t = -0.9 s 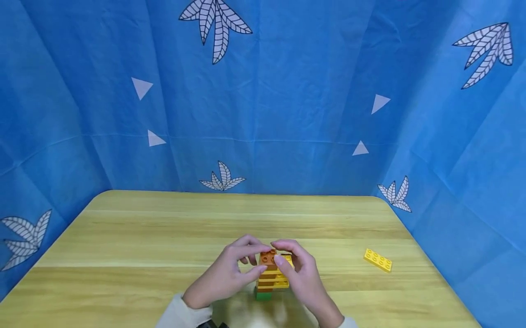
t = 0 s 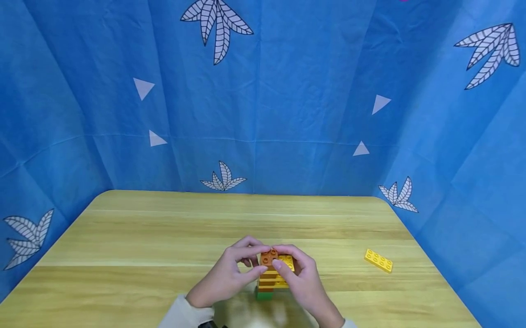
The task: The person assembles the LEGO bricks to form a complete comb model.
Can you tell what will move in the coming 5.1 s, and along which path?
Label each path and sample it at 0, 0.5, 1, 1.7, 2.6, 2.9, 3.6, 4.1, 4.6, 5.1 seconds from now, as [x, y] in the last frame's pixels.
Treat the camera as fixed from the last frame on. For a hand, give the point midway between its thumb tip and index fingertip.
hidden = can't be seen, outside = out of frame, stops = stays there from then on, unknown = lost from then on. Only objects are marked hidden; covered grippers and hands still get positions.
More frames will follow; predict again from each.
right hand: [275, 253] [275, 253] [276, 254] [276, 254] [335, 252] [347, 252] [371, 253] [378, 257] stops

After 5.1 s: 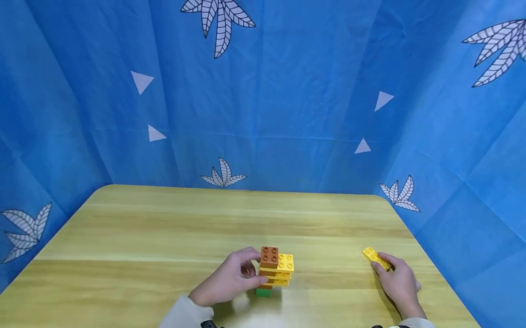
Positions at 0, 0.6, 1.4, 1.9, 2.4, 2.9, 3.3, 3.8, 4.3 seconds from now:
yellow flat 2x4 LEGO plate: [376, 259] [382, 259] [344, 249] [327, 249] [311, 249] [296, 250] [287, 254] [282, 255] [280, 256]
right hand: [376, 256] [383, 254] [343, 245] [326, 246] [311, 247] [298, 248] [289, 253] [284, 254] [282, 255]

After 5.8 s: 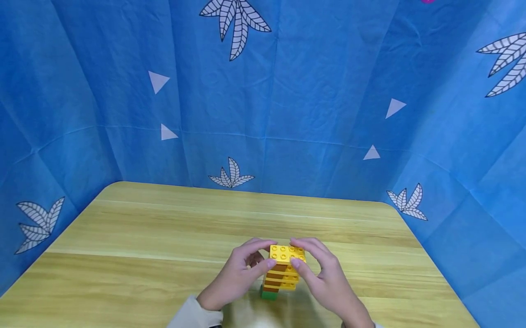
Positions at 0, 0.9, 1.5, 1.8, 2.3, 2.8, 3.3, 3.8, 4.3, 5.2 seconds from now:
yellow flat 2x4 LEGO plate: [287, 253] [287, 254] [286, 254] [286, 254] [286, 255] [288, 256] [287, 256] [288, 256] [287, 255] [284, 226]
brown, yellow and green LEGO comb assembly: [279, 277] [279, 277] [278, 277] [278, 277] [278, 277] [279, 278] [280, 279] [279, 279] [278, 278] [277, 259]
right hand: [292, 248] [292, 251] [291, 252] [292, 253] [291, 253] [293, 254] [293, 254] [293, 255] [294, 253] [290, 237]

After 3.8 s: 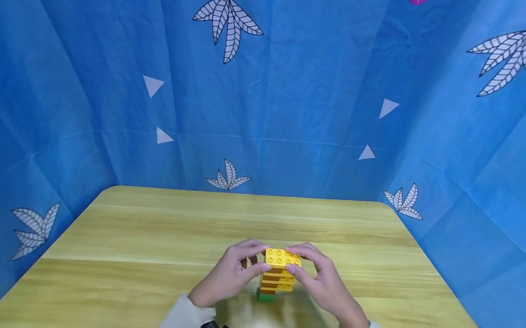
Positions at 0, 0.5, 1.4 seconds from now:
yellow flat 2x4 LEGO plate: [283, 258] [282, 257] [280, 227]
brown, yellow and green LEGO comb assembly: [275, 281] [273, 279] [273, 261]
left hand: [275, 254] [275, 252] [268, 245]
right hand: [287, 256] [289, 255] [286, 239]

